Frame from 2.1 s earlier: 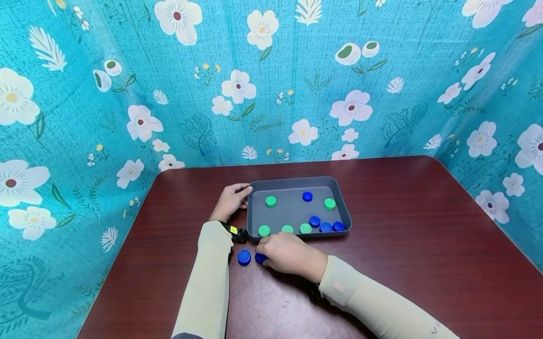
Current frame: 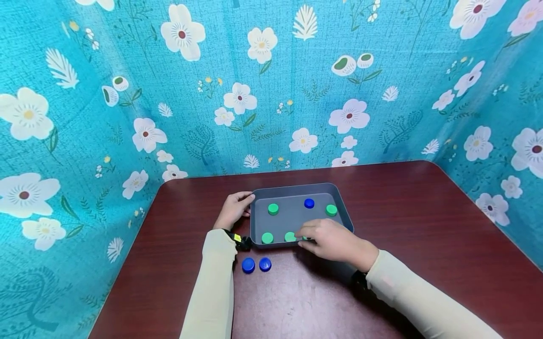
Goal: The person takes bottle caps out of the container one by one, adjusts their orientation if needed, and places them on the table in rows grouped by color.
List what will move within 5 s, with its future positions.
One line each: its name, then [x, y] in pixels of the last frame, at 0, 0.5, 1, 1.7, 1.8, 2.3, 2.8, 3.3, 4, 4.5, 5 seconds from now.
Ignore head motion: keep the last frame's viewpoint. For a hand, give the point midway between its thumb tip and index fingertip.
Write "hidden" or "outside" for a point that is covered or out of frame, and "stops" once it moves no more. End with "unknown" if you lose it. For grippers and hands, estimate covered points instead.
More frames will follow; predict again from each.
right hand: [301, 243] [312, 232] [316, 228] [317, 229] [317, 229] [319, 229] [320, 228] [320, 228] [319, 227] [317, 226] [315, 226]

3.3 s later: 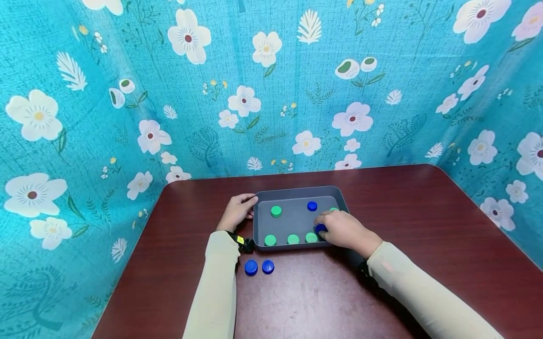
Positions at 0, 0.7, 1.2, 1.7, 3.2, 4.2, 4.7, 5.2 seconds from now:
blue bottle cap: [321, 228] [321, 227] [320, 226] [318, 226] [306, 236] [295, 247] [292, 250] [290, 253]
right hand: [323, 231] [322, 229] [320, 228] [318, 229] [305, 238] [294, 248] [291, 252] [289, 255]

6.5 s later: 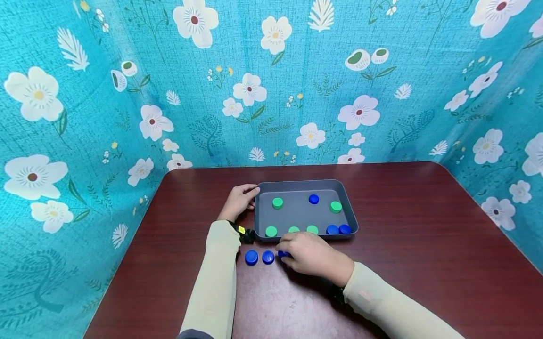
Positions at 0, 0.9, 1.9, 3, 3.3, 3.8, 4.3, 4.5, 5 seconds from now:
right hand: [284, 255] [283, 257] [284, 259] [284, 260] [284, 259] [283, 259] [286, 257] [290, 257] [300, 254]

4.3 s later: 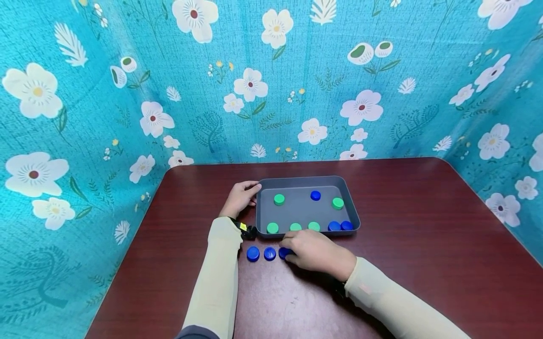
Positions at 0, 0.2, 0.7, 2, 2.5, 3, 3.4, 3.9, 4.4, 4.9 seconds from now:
right hand: [288, 254] [292, 254] [302, 251] [306, 232] [310, 225] [312, 215] [314, 207] [314, 202] [317, 198] [316, 194]

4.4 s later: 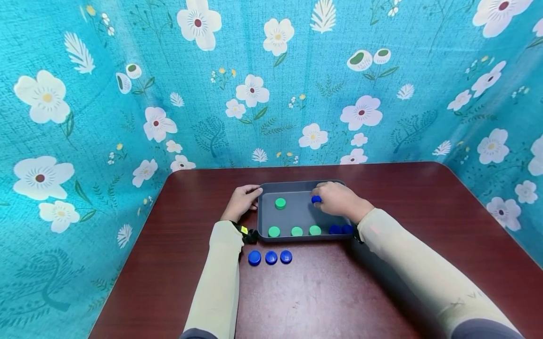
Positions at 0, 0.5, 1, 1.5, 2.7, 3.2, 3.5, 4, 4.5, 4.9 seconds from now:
blue bottle cap: [316, 200] [316, 197] [316, 198] [316, 198] [316, 196] [318, 192] [321, 196] [327, 199] [329, 204] [329, 213]
right hand: [318, 202] [317, 197] [316, 196] [318, 200] [318, 198] [319, 195] [321, 200] [327, 202] [327, 207] [326, 217]

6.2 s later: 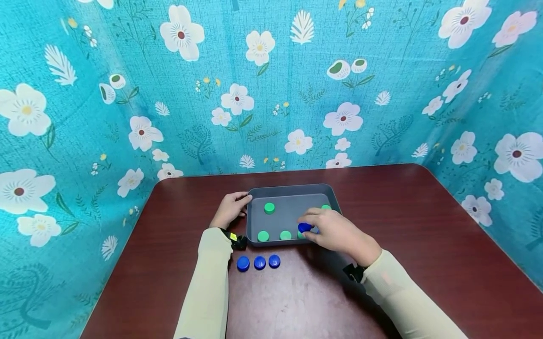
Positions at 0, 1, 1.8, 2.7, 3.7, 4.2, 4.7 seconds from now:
blue bottle cap: [305, 227] [292, 243] [291, 249] [288, 254] [289, 256] stops
right hand: [304, 230] [292, 246] [290, 252] [288, 257] [291, 259] stops

